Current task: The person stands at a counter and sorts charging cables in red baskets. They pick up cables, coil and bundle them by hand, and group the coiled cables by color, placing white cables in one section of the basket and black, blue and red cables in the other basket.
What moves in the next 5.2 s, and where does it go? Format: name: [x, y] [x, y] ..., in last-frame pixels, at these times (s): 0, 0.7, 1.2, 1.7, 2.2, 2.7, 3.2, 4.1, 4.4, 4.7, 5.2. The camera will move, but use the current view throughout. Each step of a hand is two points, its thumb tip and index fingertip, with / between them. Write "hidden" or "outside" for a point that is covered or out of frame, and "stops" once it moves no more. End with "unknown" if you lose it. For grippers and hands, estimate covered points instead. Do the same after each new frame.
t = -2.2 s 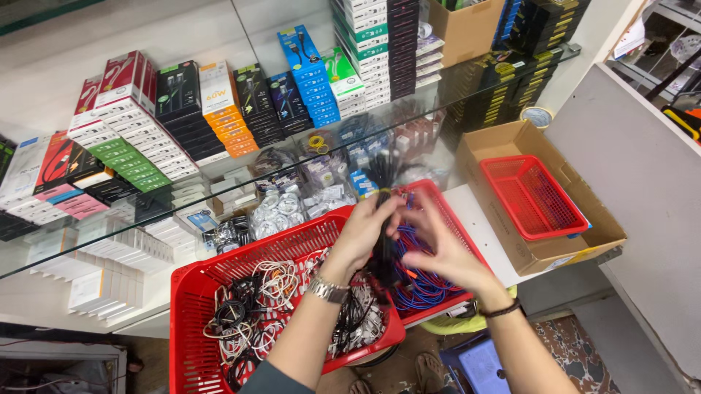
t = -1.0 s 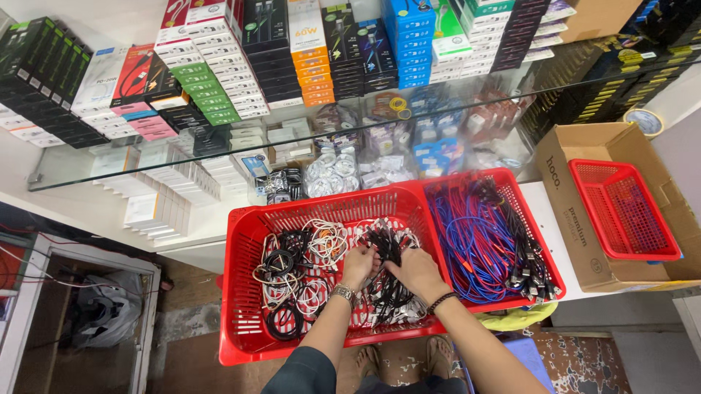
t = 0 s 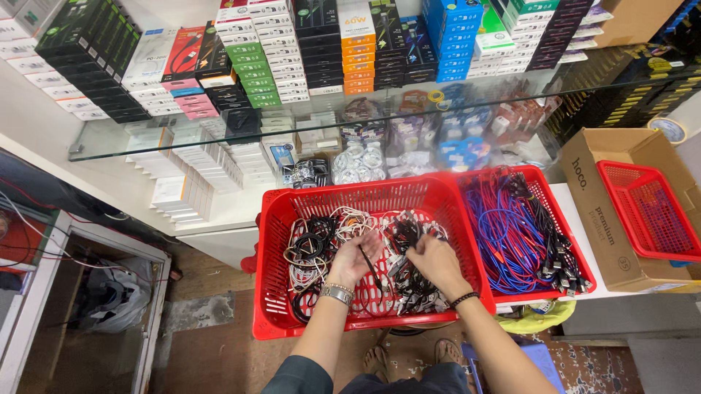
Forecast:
black cable bundle with silver tips: [369, 265] [366, 242] [343, 228] [367, 245] [366, 233] [369, 246] [377, 241] [376, 261] [375, 260] [375, 241] [354, 251]
left hand: [363, 234]/[376, 231] [360, 218]/[369, 218] [326, 206]/[340, 204] [365, 218]/[375, 219] [352, 206]/[367, 200] [368, 224]/[379, 224] [371, 214]/[391, 221] [389, 237]/[397, 240] [379, 222]/[389, 228] [363, 206]/[383, 215] [356, 221]/[365, 229]
right hand: [408, 250]/[420, 253] [425, 260]/[441, 241] [396, 260]/[392, 255] [429, 244]/[441, 241] [411, 264]/[419, 259] [423, 263]/[438, 252] [401, 240]/[415, 239] [426, 245]/[437, 240] [423, 235]/[434, 238] [392, 260]/[406, 257] [406, 258]/[421, 247]

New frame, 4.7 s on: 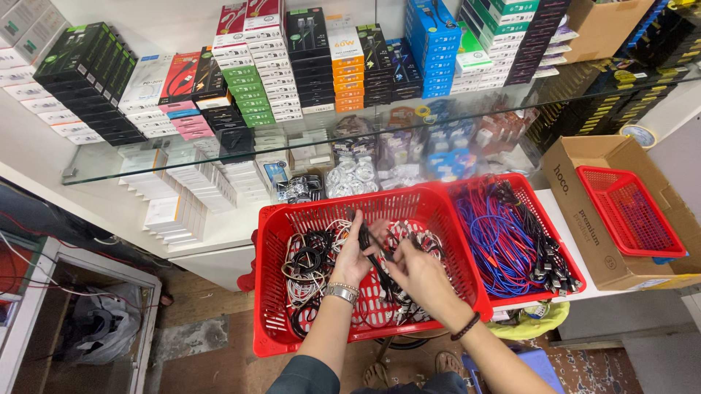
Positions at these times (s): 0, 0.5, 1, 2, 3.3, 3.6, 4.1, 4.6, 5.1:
black cable bundle with silver tips: [370, 250] [350, 261] [366, 260] [348, 282] [360, 273] [357, 266] [339, 262] [339, 271] [350, 272]
left hand: [358, 215]/[377, 223] [351, 230]/[360, 238] [362, 228]/[376, 235] [359, 250]/[361, 254] [365, 235]/[375, 243] [361, 230]/[368, 234] [336, 230]/[345, 229] [336, 237]/[346, 237] [353, 235]/[363, 238]
right hand: [388, 266]/[402, 263] [401, 266]/[415, 254] [386, 249]/[397, 248] [398, 237]/[407, 238] [412, 250]/[416, 251] [375, 289]/[382, 284] [435, 268]/[436, 270] [406, 280]/[410, 256] [392, 280]/[394, 271]

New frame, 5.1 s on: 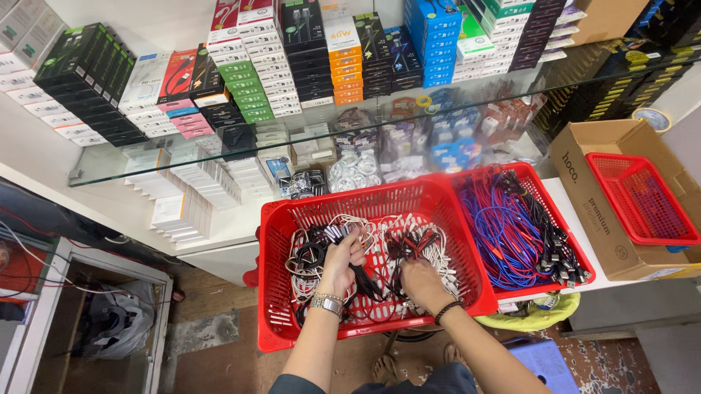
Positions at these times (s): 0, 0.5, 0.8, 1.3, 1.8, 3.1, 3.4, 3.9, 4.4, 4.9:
black cable bundle with silver tips: [355, 266] [397, 245] [416, 249] [437, 231] [429, 206] [379, 190] [374, 192] [373, 195] [380, 200] [423, 208]
thin yellow rubber band: hidden hidden hidden hidden hidden [428, 180] [427, 181] [413, 211] [429, 197] [433, 202]
left hand: [357, 229]/[367, 232] [415, 220]/[414, 229] [443, 231]/[433, 234] [448, 216]/[443, 210] [439, 198]/[438, 207] [349, 174]/[357, 173] [352, 176]/[359, 178] [351, 177]/[358, 182] [369, 172]/[375, 179] [432, 192]/[432, 200]
right hand: [398, 274]/[400, 264] [424, 208]/[422, 185] [415, 199]/[402, 200] [424, 194]/[425, 191] [416, 167]/[411, 169] [425, 181]/[415, 182] [423, 181]/[420, 186] [408, 208]/[407, 213] [429, 198]/[431, 195] [441, 197]/[442, 199]

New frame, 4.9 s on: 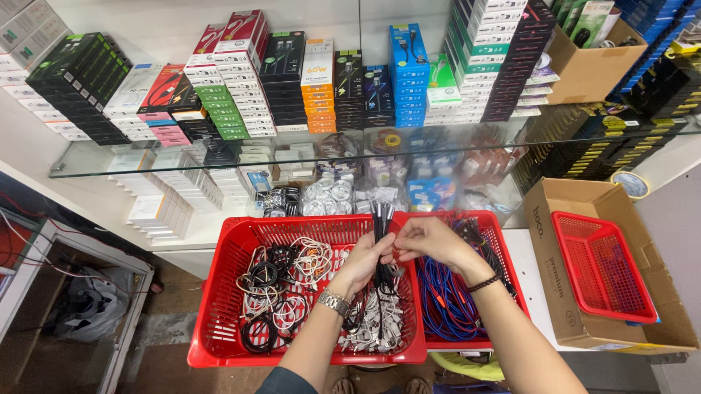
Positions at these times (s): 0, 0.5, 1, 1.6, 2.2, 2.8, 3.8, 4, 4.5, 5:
black cable bundle with silver tips: [382, 250] [384, 244] [369, 242] [375, 249] [380, 244] [408, 253] [489, 272] [489, 265] [492, 273] [492, 273]
thin yellow rubber band: [392, 245] [404, 225] [379, 247] [392, 242] [391, 243] [414, 248] hidden hidden hidden hidden
left hand: [393, 235]/[392, 243] [395, 238]/[395, 244] [372, 238]/[367, 237] [380, 244]/[381, 244] [383, 245]/[386, 238] [410, 256]/[412, 251] [444, 277]/[433, 245] [428, 274]/[417, 269] [419, 224]/[421, 224] [343, 258]/[339, 262]
right hand: [400, 241]/[401, 243] [418, 230]/[414, 206] [382, 255]/[383, 244] [422, 239]/[405, 220] [404, 253]/[418, 218] [445, 251]/[434, 220] [486, 297]/[506, 273] [469, 300]/[481, 270] [427, 261]/[435, 231] [436, 231]/[440, 222]

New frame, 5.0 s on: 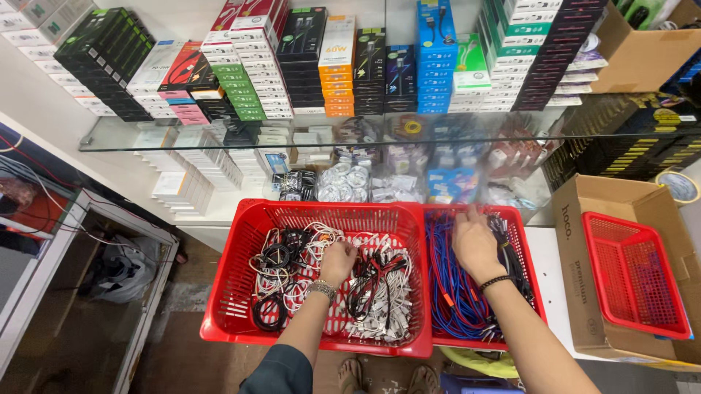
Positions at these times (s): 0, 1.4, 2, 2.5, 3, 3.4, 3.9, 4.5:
bunch of red and black cables: [378, 271] [374, 271] [365, 263] [369, 250] [349, 246] [340, 255] [367, 257] [338, 252]
left hand: [357, 246]/[353, 249] [347, 269]/[348, 272] [351, 232]/[382, 275] [364, 223]/[375, 226] [323, 215]/[331, 227] [334, 235]/[348, 237] [360, 231]/[376, 246] [327, 224]/[335, 239]
right hand: [456, 225]/[460, 216] [359, 288]/[371, 289] [372, 244]/[374, 249] [383, 283]/[387, 280] [392, 278]/[394, 265] [393, 277]/[404, 279] [373, 250]/[379, 245] [392, 255]/[393, 257]

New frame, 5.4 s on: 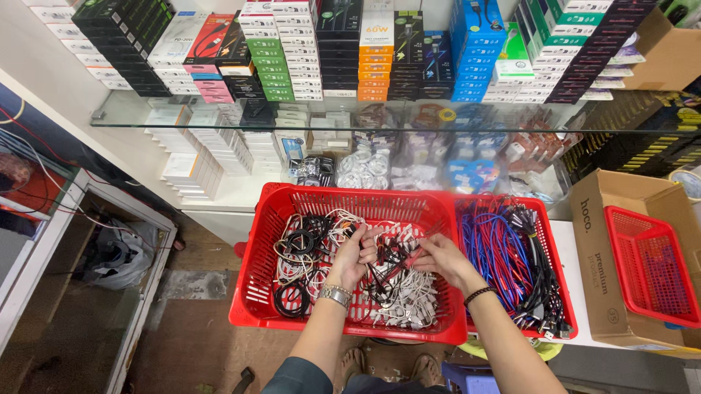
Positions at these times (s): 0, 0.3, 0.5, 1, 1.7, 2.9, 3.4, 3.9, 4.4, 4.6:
bunch of red and black cables: [367, 257] [383, 269] [389, 268] [395, 250] [318, 233] [369, 244] [327, 220] [284, 224] [382, 236] [378, 238]
left hand: [364, 223]/[380, 231] [381, 236]/[398, 244] [391, 247]/[408, 256] [379, 214]/[398, 223] [311, 210]/[322, 215] [364, 210]/[382, 220] [322, 199]/[338, 202] [261, 199]/[276, 197] [389, 223]/[397, 236] [384, 223]/[388, 236]
right hand: [422, 238]/[421, 244] [426, 258]/[428, 263] [428, 253]/[430, 245] [401, 241]/[399, 237] [397, 265]/[408, 271] [382, 254]/[383, 258] [406, 262]/[397, 269] [425, 261]/[414, 253] [395, 245]/[395, 243] [387, 233]/[385, 228]

